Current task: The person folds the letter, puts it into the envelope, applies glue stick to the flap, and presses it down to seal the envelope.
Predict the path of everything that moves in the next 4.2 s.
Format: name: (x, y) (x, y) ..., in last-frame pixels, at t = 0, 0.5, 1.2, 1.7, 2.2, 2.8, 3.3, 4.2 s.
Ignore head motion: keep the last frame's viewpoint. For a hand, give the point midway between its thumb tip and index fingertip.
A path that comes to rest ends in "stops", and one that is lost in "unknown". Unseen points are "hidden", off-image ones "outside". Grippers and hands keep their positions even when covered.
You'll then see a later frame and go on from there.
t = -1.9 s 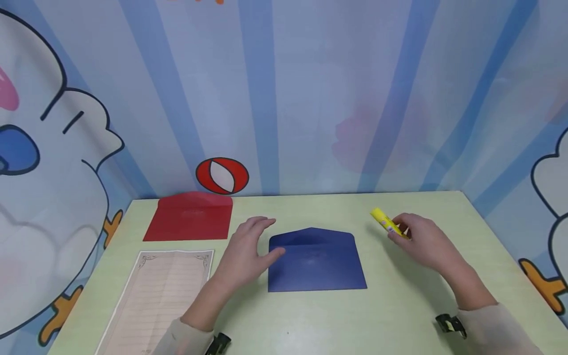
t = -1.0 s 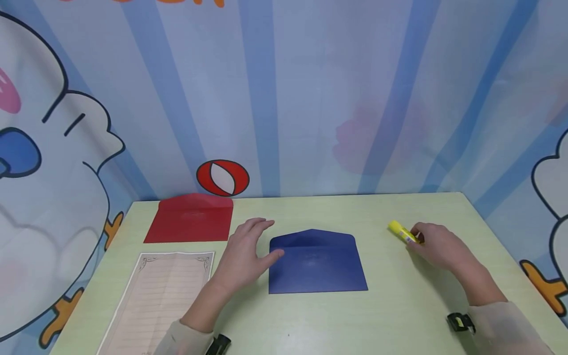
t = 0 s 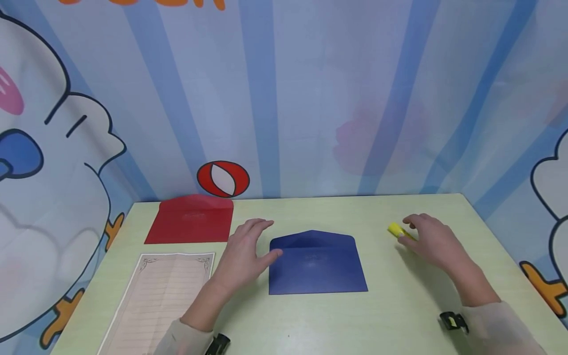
left hand: (277, 233) (280, 227) (280, 234) (280, 238) (279, 246) (299, 261) (307, 262) (298, 264)
right hand: (390, 228) (349, 225) (333, 233) (335, 238) (336, 247) (320, 261) (311, 263) (329, 262)

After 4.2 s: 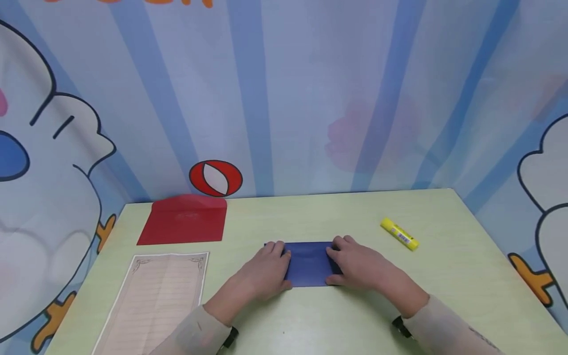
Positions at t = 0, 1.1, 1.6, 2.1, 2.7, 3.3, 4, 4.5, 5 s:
blue envelope: (310, 263) (309, 264) (308, 264) (310, 264) (309, 264) (309, 264) (303, 232) (301, 220) (301, 220)
left hand: (292, 262) (295, 263) (298, 262) (290, 262) (296, 262) (279, 262) (276, 232) (277, 221) (274, 218)
right hand: (323, 258) (319, 259) (311, 261) (327, 257) (312, 260) (335, 260) (326, 231) (324, 221) (324, 221)

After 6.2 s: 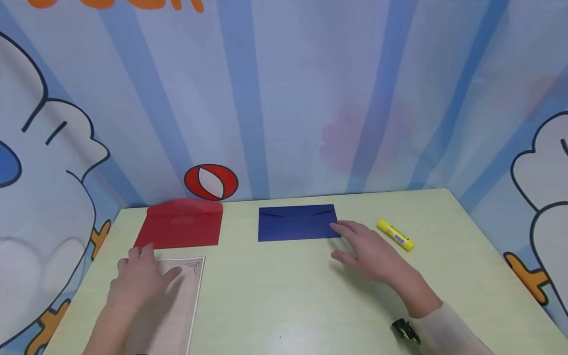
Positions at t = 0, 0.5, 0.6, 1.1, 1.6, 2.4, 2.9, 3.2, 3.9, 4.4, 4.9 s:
lined letter paper: (155, 315) (155, 315) (155, 315) (156, 312) (167, 295) (246, 256) (282, 247) (289, 241) (296, 227) (290, 220) (300, 241)
left hand: (174, 257) (154, 286) (155, 285) (146, 276) (152, 249) (221, 220) (251, 214) (257, 212) (260, 203) (265, 215) (268, 230)

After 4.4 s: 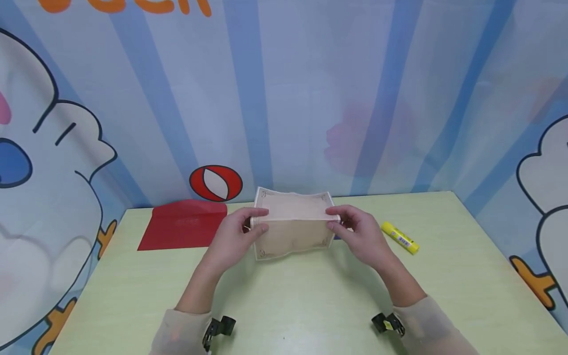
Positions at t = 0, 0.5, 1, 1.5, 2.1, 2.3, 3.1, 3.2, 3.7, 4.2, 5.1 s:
lined letter paper: (294, 221) (305, 242) (311, 271) (301, 270) (297, 229) (299, 229) (302, 244) (301, 244) (301, 241) (302, 252) (294, 239)
left hand: (269, 216) (272, 231) (288, 245) (287, 243) (274, 221) (275, 222) (275, 222) (277, 223) (280, 222) (300, 235) (285, 225)
right hand: (323, 215) (329, 213) (318, 222) (316, 225) (315, 227) (317, 226) (320, 220) (319, 220) (318, 219) (302, 233) (317, 228)

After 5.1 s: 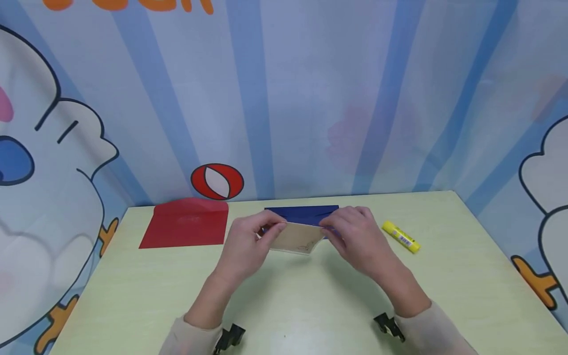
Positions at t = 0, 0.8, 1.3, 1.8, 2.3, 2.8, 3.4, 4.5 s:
lined letter paper: (296, 238) (317, 240) (309, 259) (295, 237) (307, 255) (294, 232) (297, 232) (314, 223)
left hand: (287, 224) (288, 235) (303, 240) (277, 224) (299, 248) (286, 220) (287, 221) (204, 221)
right hand: (318, 227) (319, 225) (304, 240) (321, 225) (310, 232) (311, 226) (311, 227) (326, 218)

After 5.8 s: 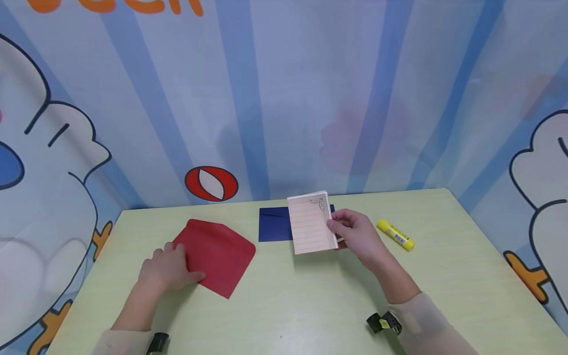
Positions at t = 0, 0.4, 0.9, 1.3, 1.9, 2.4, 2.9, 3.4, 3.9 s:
lined letter paper: (312, 223) (313, 223) (312, 223) (312, 224) (312, 223) (313, 215) (319, 209) (313, 219) (314, 225)
red envelope: (213, 257) (222, 270) (220, 270) (220, 271) (226, 247) (262, 230) (275, 223) (280, 227) (286, 231)
left hand: (198, 260) (202, 265) (191, 261) (192, 252) (201, 224) (232, 207) (247, 201) (253, 201) (259, 204)
right hand: (323, 218) (324, 218) (324, 218) (324, 218) (324, 216) (325, 211) (331, 206) (325, 214) (321, 214)

